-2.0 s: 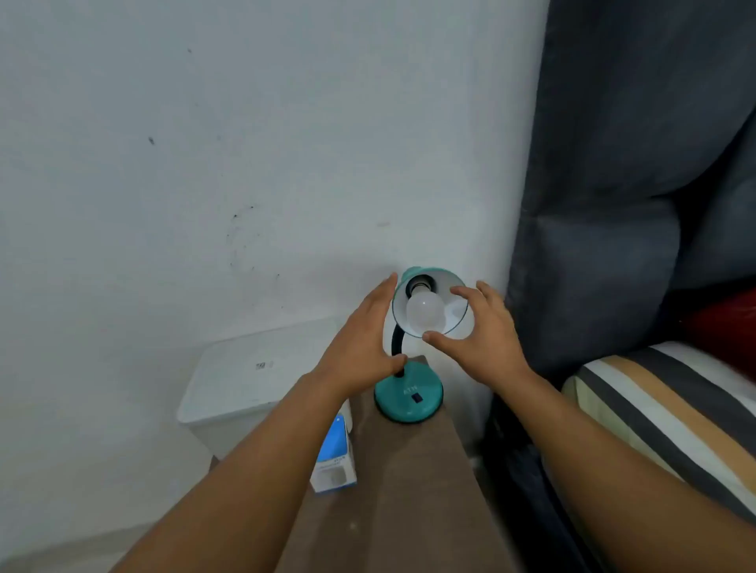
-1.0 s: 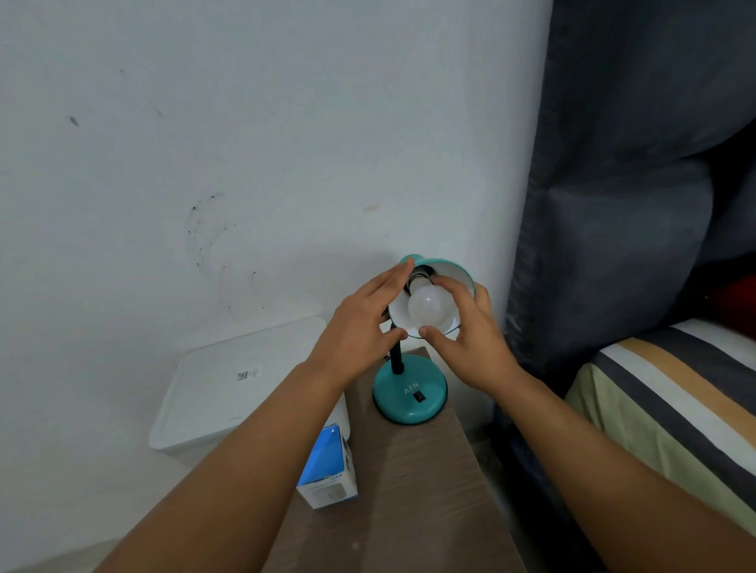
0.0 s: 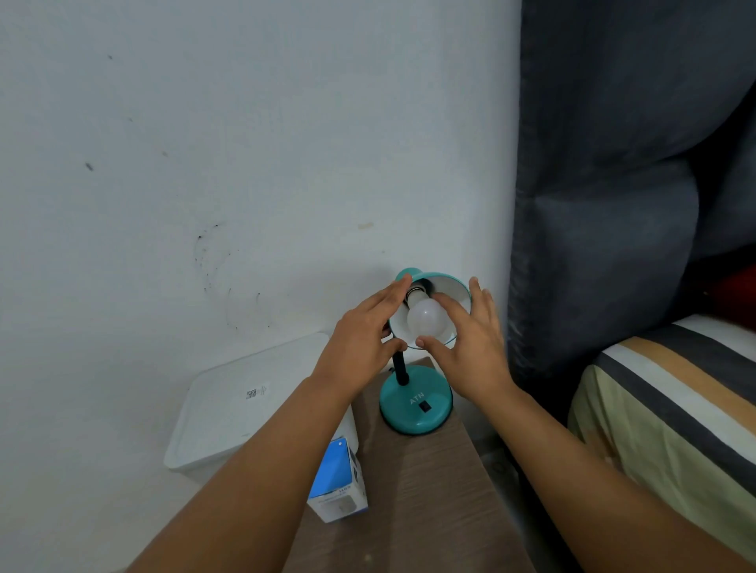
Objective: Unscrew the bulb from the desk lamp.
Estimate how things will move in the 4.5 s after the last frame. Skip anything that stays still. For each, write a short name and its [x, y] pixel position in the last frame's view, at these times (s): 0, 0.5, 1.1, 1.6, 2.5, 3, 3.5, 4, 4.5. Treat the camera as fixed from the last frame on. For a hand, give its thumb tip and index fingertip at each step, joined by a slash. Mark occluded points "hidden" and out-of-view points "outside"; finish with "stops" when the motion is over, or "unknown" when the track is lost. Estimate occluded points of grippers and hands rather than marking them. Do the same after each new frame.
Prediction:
right hand: [417, 335]/[435, 291] [411, 333]/[441, 302] [409, 328]/[444, 305] [409, 331]/[440, 306] [412, 328]/[441, 310] [415, 339]/[444, 306] [413, 330]/[446, 309] [405, 331]/[448, 309] [411, 325]/[440, 319]

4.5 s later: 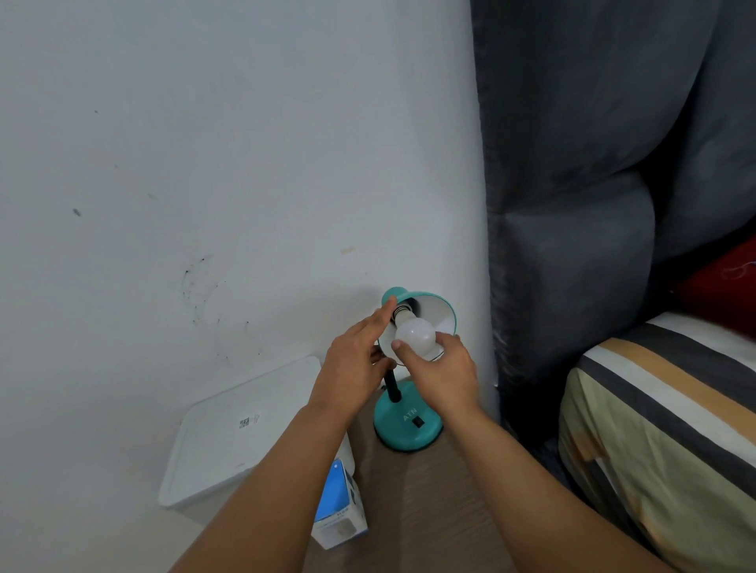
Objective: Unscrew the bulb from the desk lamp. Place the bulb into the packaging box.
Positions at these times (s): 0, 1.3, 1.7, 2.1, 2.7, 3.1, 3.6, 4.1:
white light bulb: [413, 334] [414, 338] [415, 338] [423, 342] [452, 365] [467, 458] [430, 478] [408, 470]
left hand: [389, 359]/[392, 296] [391, 361]/[394, 298] [390, 361]/[393, 298] [389, 362]/[392, 298] [399, 372]/[368, 309] [413, 479]/[386, 431] [419, 519]/[393, 474] [423, 538]/[401, 501]
right hand: [396, 343]/[424, 334] [398, 344]/[422, 341] [397, 350]/[425, 337] [405, 359]/[438, 329] [438, 384]/[468, 351] [456, 482]/[476, 444] [421, 502]/[434, 466] [402, 491]/[419, 449]

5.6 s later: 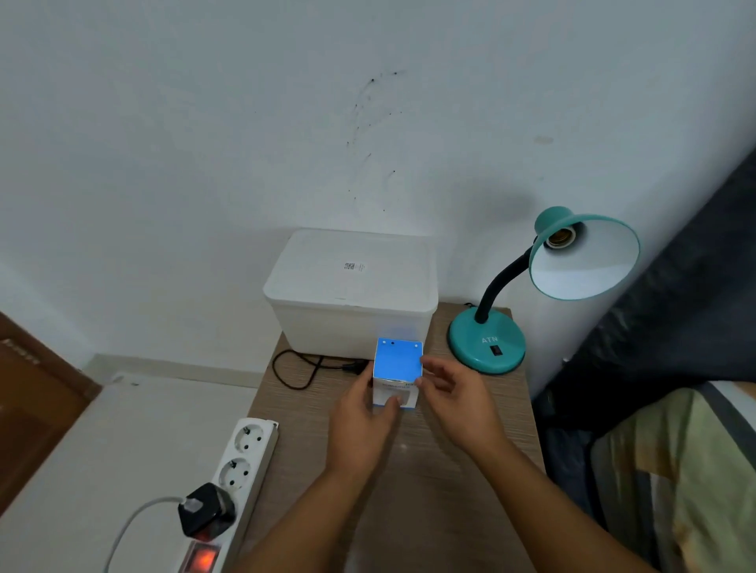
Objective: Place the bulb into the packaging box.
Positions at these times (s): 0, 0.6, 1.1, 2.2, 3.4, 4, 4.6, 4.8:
white light bulb: hidden hidden hidden hidden [397, 362] [400, 361] [432, 373] [447, 379]
left hand: [398, 398]/[389, 358] [398, 399]/[373, 362] [398, 396]/[373, 359] [389, 385]/[379, 355] [394, 379]/[378, 312] [395, 384]/[379, 307] [395, 384]/[384, 319] [395, 385]/[387, 333]
right hand: [419, 379]/[420, 357] [404, 370]/[415, 347] [400, 368]/[407, 345] [399, 364]/[401, 352] [393, 370]/[408, 348] [389, 359]/[405, 345] [428, 379]/[442, 355] [442, 385]/[456, 361]

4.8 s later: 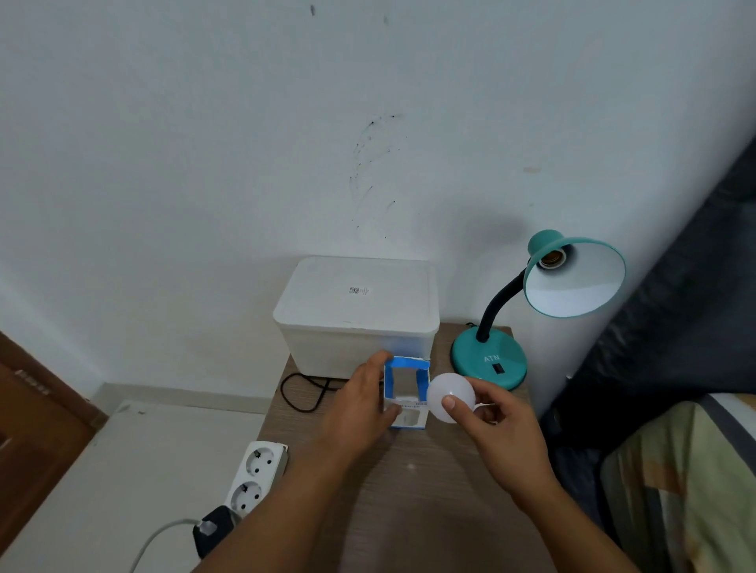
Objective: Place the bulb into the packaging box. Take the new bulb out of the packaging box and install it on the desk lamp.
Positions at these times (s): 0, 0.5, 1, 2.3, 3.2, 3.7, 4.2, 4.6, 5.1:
white light bulb: [450, 397] [475, 398] [534, 381] [569, 280] stops
blue and white bulb packaging box: [406, 392] [408, 394] [410, 395] [439, 406] stops
left hand: [400, 404]/[391, 354] [398, 416]/[395, 381] [404, 414]/[398, 379] [534, 302]/[566, 232] stops
right hand: [446, 402]/[458, 379] [472, 409]/[482, 385] [531, 393]/[555, 358] [551, 300]/[589, 260] [553, 301]/[591, 263] [555, 286]/[592, 267] [554, 290]/[596, 267] [555, 292]/[591, 268] [548, 295]/[598, 269]

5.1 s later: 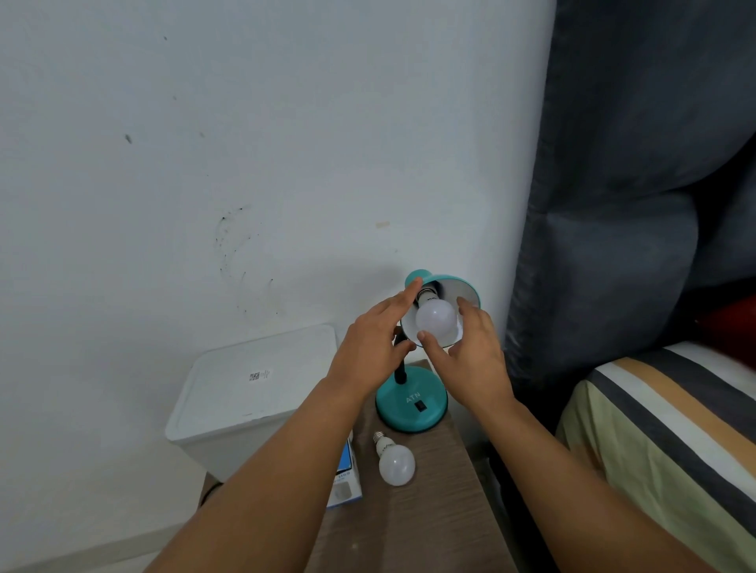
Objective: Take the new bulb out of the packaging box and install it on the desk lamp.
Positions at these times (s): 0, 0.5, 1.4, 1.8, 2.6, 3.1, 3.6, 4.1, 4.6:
left hand: [414, 339]/[416, 277] [413, 341]/[415, 277] [413, 340]/[415, 278] [411, 339]/[414, 278] [413, 339]/[412, 278] [413, 338]/[413, 277] [414, 337]/[414, 278] [383, 352]/[368, 296] [236, 410]/[208, 377]
right hand: [421, 332]/[457, 296] [422, 334]/[450, 295] [424, 323]/[448, 306] [426, 321]/[450, 308] [424, 324]/[448, 305] [421, 326]/[449, 305] [421, 330]/[452, 305] [410, 393]/[426, 356] [295, 418]/[332, 347]

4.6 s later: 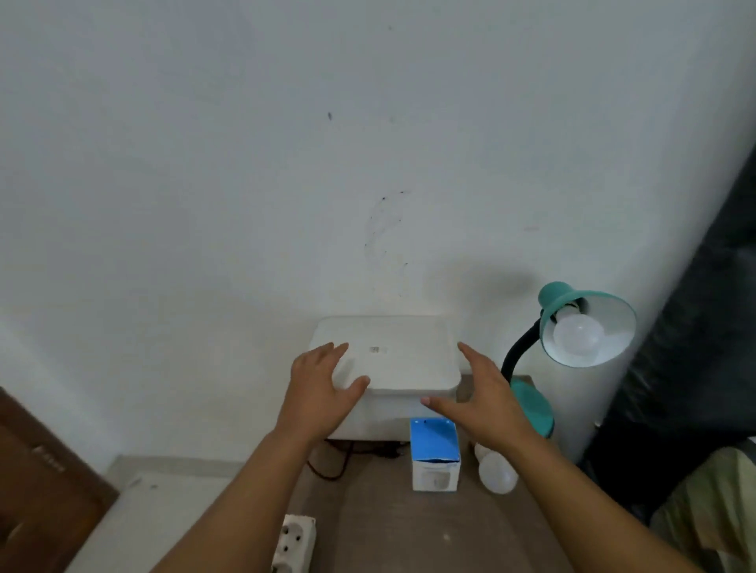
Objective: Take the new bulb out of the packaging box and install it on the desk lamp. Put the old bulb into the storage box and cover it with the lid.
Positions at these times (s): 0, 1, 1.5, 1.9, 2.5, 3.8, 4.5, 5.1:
white light bulb: [496, 471] [496, 471] [496, 471] [496, 471] [496, 471] [496, 471] [506, 446] [428, 361]
white storage box lid: [382, 352] [381, 337] [428, 464] outside outside outside stops
left hand: [366, 375]/[342, 339] [350, 378]/[304, 330] [390, 549]/[344, 458] outside outside [366, 436]/[314, 389] [358, 383]/[308, 357] [359, 381]/[304, 354]
right hand: [423, 398]/[460, 339] [408, 393]/[458, 318] outside/[536, 448] outside outside [500, 505]/[504, 462] [495, 469]/[507, 424] [420, 376]/[424, 340]

